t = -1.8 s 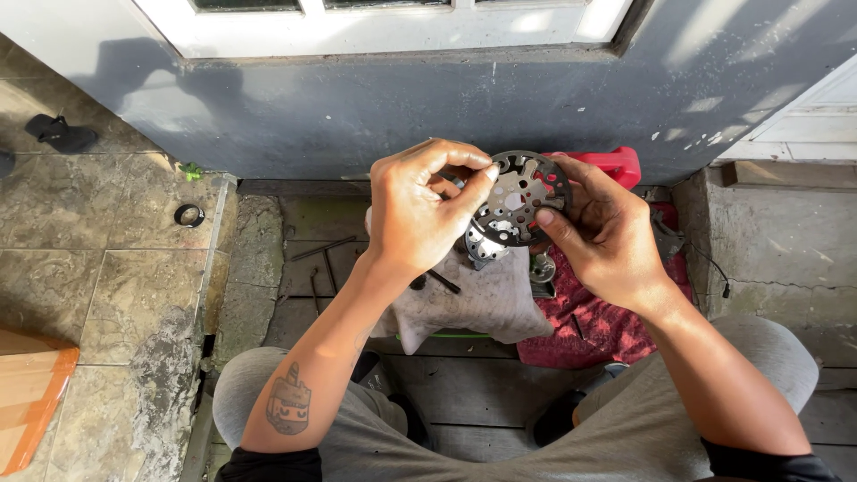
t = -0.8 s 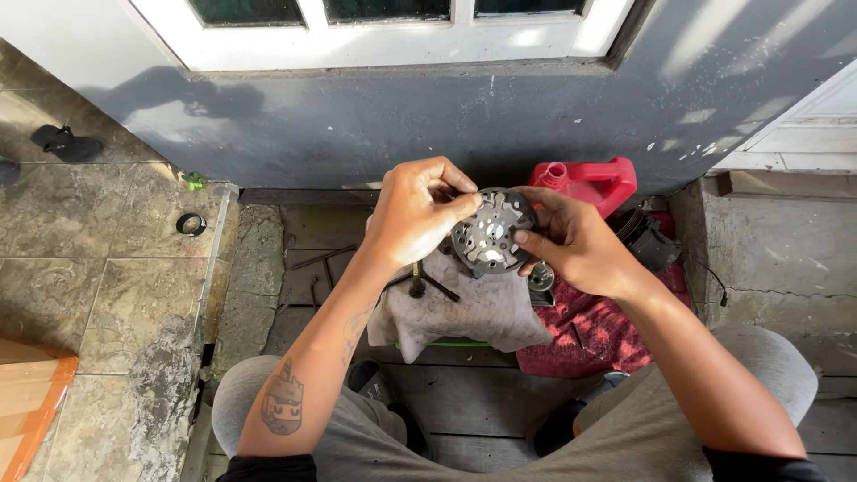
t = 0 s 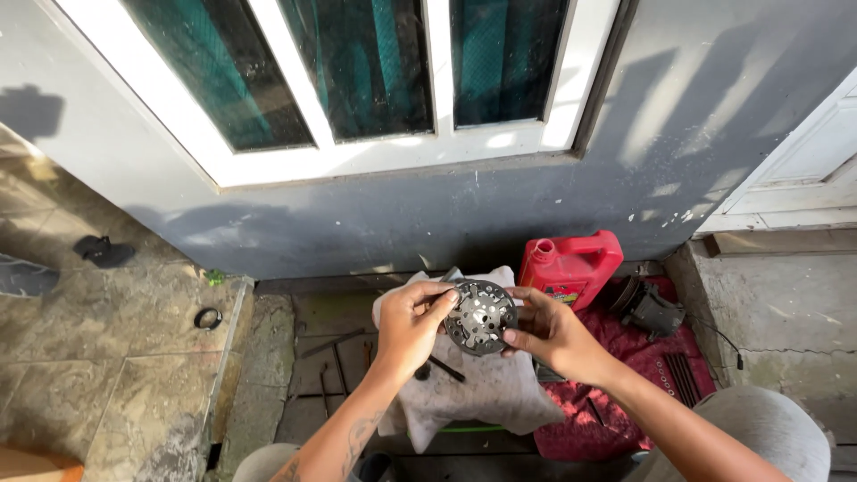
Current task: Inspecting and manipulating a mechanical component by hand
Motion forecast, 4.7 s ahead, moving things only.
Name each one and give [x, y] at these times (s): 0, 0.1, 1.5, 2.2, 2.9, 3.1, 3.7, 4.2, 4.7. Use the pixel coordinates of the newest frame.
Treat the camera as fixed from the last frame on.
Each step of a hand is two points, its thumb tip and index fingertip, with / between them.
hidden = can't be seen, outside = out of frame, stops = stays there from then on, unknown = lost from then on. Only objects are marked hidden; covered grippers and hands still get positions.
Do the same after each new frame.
round perforated metal valve plate: [481, 317] [478, 315] [491, 309] [493, 309] [501, 304] [500, 297] [500, 280] [503, 288] [504, 293]
left hand: [452, 297]/[450, 290] [449, 296]/[447, 288] [477, 285]/[479, 278] [470, 290]/[477, 282] [434, 256]/[438, 254] [452, 271]/[455, 265] [463, 275]/[459, 269] [448, 259]/[446, 253] [468, 279]/[469, 264]
right hand: [507, 336]/[498, 294] [504, 338]/[492, 299] [516, 307]/[507, 275] [517, 301]/[508, 274] [529, 299]/[521, 274] [526, 295]/[521, 266] [523, 292]/[518, 276] [521, 297]/[514, 269] [519, 302]/[517, 262]

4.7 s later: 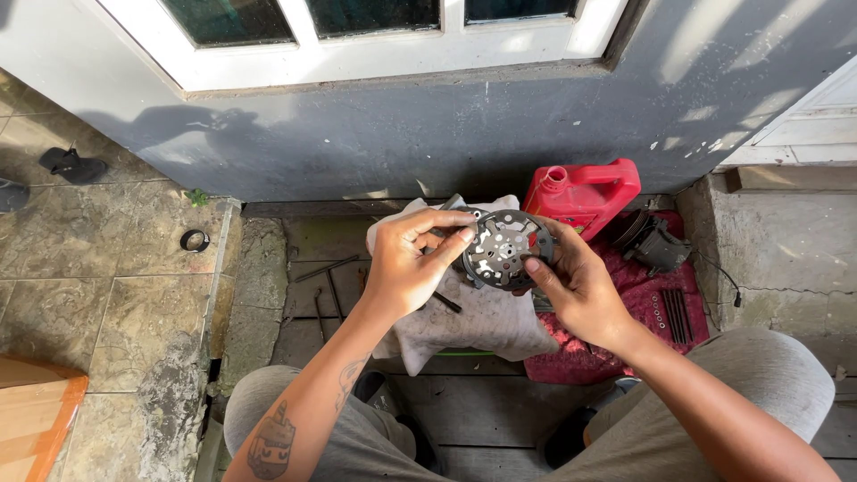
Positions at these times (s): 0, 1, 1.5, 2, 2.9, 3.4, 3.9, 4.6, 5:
round perforated metal valve plate: [509, 249] [501, 267] [501, 271] [498, 276] [512, 261] [509, 261] [499, 275] [510, 261] [508, 256]
left hand: [470, 235]/[471, 218] [482, 243]/[488, 232] [484, 250]/[482, 225] [482, 258]/[488, 226] [466, 230]/[467, 224] [477, 238]/[477, 231] [491, 246]/[491, 239] [478, 240]/[478, 235] [479, 233]/[473, 226]
right hand: [525, 260]/[524, 215] [508, 276]/[508, 224] [510, 281]/[507, 230] [511, 281]/[504, 234] [526, 266]/[526, 215] [527, 268]/[526, 219] [512, 280]/[507, 236] [532, 261]/[531, 215] [510, 271]/[510, 244]

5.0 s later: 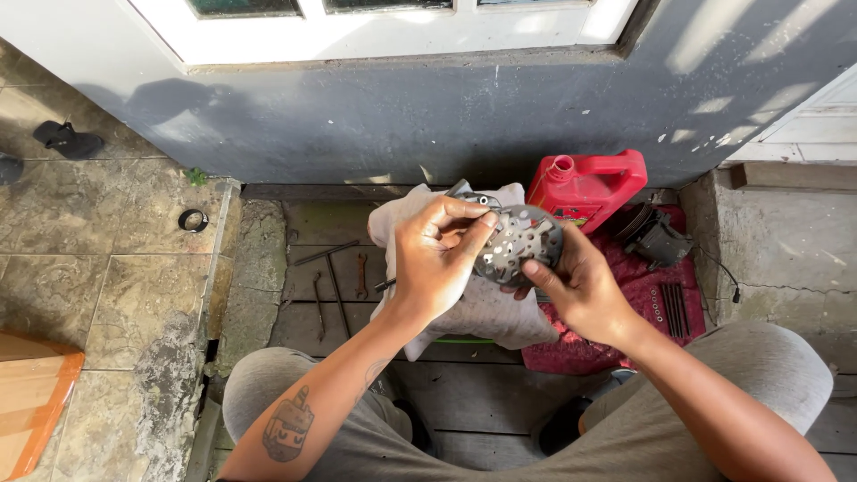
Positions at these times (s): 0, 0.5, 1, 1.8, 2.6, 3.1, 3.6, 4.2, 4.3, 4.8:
round perforated metal valve plate: [518, 245] [520, 249] [514, 231] stops
left hand: [490, 221]/[485, 213] [489, 222]/[489, 218] [475, 212]/[472, 202] [486, 223]/[472, 194] [485, 220]/[470, 192] [465, 200]/[456, 179] [457, 202]/[465, 190] [473, 217]/[470, 196] [477, 221]/[469, 188] [485, 217]/[459, 200]
right hand: [520, 260]/[521, 233] [529, 261]/[524, 231] [525, 252]/[524, 225] [517, 259]/[522, 224] [517, 258]/[522, 224] [532, 246]/[532, 221] [533, 246]/[536, 220] [529, 247]/[537, 218] [525, 249]/[533, 219] [521, 252]/[531, 221]

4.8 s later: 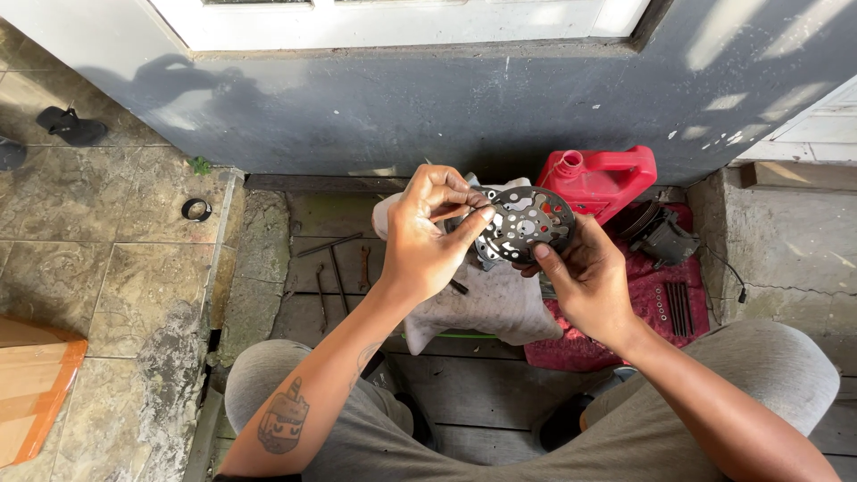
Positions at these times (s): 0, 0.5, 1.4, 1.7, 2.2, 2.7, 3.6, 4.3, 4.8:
round perforated metal valve plate: [528, 226] [529, 231] [525, 232] [525, 231] [525, 233] [519, 236] [526, 229] [516, 256] [511, 269]
left hand: [495, 211]/[469, 193] [499, 218]/[464, 202] [497, 216]/[451, 208] [495, 212]/[453, 209] [495, 215]/[454, 218] [485, 216]/[445, 223] [481, 208]/[462, 202] [497, 234]/[479, 210] [492, 244]/[488, 215]
right hand: [530, 247]/[541, 216] [529, 256]/[540, 221] [528, 258]/[538, 224] [527, 255]/[536, 224] [528, 257]/[537, 226] [519, 261]/[529, 230] [535, 248]/[539, 226] [534, 247]/[525, 246] [531, 252]/[522, 259]

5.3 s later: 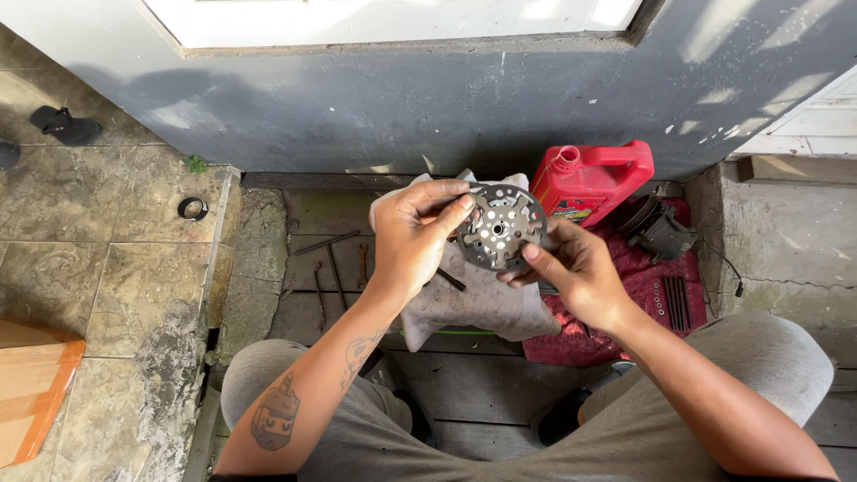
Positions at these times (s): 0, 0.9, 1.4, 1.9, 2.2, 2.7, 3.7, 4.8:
left hand: [470, 202]/[463, 183] [497, 225]/[488, 218] [498, 230]/[468, 169] [500, 234]/[489, 176] [496, 224]/[482, 185] [503, 224]/[503, 189] [509, 227]/[486, 165] [497, 223]/[504, 198]
right hand: [530, 245]/[519, 237] [535, 244]/[543, 197] [529, 251]/[535, 203] [533, 246]/[541, 201] [522, 256]/[529, 208] [517, 257]/[522, 213] [519, 255]/[524, 210] [515, 266]/[525, 209]

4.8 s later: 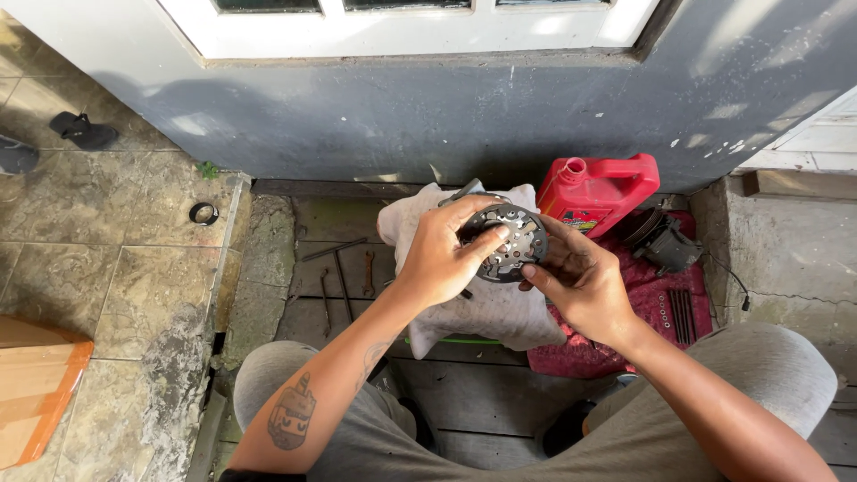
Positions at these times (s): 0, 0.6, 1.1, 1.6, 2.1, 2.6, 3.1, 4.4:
round perforated metal valve plate: [505, 244] [514, 236] [534, 227] [518, 251] [518, 253] [516, 254] [515, 248] [515, 231]
left hand: [504, 230]/[511, 205] [488, 213]/[480, 196] [495, 216]/[485, 204] [506, 235]/[493, 209] [501, 229]/[466, 212] [500, 232]/[462, 217] [494, 219]/[477, 189] [483, 221]/[480, 210]
right hand: [520, 273]/[531, 217] [540, 254]/[553, 203] [541, 242]/[562, 185] [521, 263]/[531, 222] [520, 264]/[529, 220] [519, 267]/[528, 224] [519, 260]/[529, 216] [543, 241]/[537, 220]

